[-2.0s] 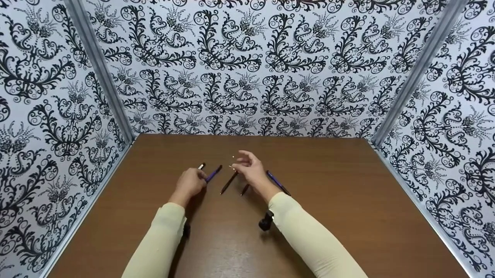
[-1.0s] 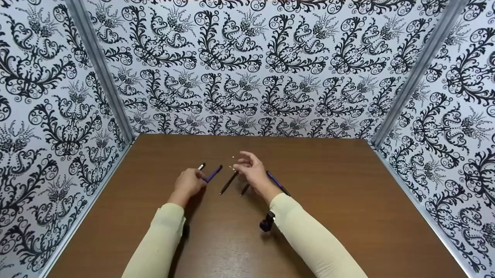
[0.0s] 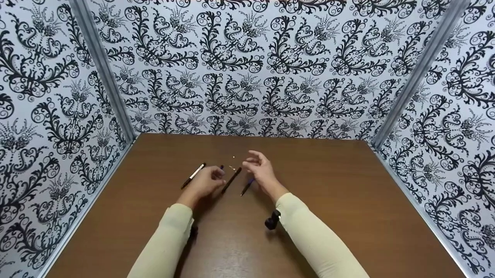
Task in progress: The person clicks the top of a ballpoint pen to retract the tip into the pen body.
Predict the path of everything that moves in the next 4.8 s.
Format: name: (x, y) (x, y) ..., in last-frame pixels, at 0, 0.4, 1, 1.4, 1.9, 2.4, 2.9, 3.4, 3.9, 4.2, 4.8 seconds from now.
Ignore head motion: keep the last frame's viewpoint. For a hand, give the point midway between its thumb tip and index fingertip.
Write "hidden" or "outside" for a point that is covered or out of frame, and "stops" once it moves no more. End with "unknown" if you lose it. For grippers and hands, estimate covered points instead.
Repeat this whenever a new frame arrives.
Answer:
dark brown ballpoint pen: (231, 181) (231, 181) (231, 180) (231, 180) (231, 179) (233, 171) (237, 167) stops
left hand: (226, 180) (229, 183) (230, 185) (229, 186) (229, 185) (230, 180) (234, 176) stops

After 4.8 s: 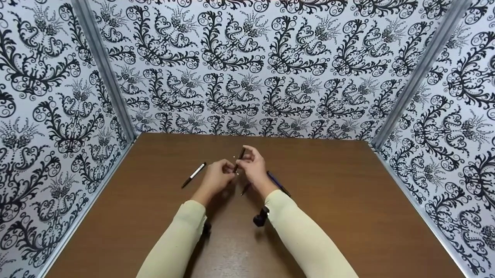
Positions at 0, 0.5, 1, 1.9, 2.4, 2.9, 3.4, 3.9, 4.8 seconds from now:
dark brown ballpoint pen: (237, 164) (238, 165) (239, 165) (239, 164) (238, 165) (234, 171) (231, 176) stops
left hand: (235, 174) (235, 174) (236, 174) (235, 175) (234, 177) (230, 181) (228, 184) stops
right hand: (241, 156) (242, 157) (241, 157) (242, 157) (246, 156) (251, 157) (254, 158) stops

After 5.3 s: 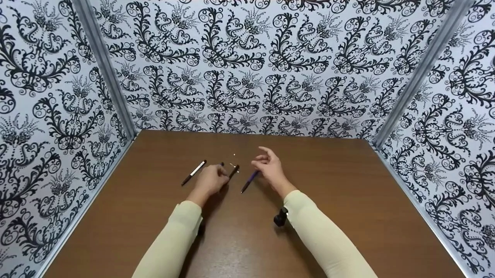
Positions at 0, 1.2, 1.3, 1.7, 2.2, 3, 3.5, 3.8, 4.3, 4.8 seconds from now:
blue ballpoint pen: (251, 181) (251, 181) (251, 181) (250, 180) (249, 180) (251, 170) (252, 168) stops
left hand: (229, 179) (248, 182) (248, 184) (248, 186) (248, 185) (250, 178) stops

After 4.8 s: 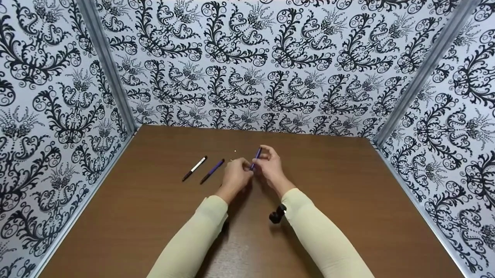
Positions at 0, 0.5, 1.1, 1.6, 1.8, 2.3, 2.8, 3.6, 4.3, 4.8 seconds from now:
right hand: (258, 156) (258, 155) (257, 155) (257, 152) (257, 152) (257, 150) (258, 148) stops

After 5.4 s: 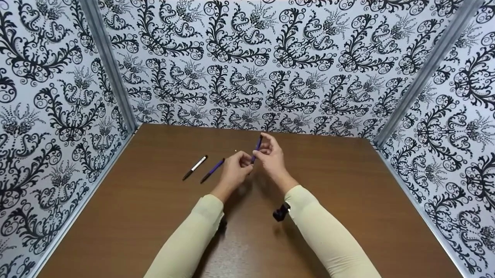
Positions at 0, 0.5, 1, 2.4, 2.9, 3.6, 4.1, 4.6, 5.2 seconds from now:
blue ballpoint pen: (256, 153) (256, 153) (255, 155) (248, 168) (246, 172) (245, 176) stops
left hand: (253, 165) (253, 165) (252, 167) (245, 175) (244, 180) (244, 183) (244, 183) (243, 179) (249, 169)
right hand: (259, 145) (259, 146) (261, 148) (263, 158) (264, 158) (264, 159) (265, 159) (267, 159) (274, 163)

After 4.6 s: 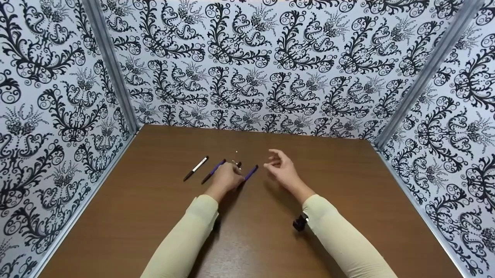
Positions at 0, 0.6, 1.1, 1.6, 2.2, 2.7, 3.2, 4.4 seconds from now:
left hand: (244, 179) (249, 170) (252, 166) (252, 167) stops
right hand: (268, 160) (274, 164) (278, 168) (280, 169) (281, 178) (282, 184) stops

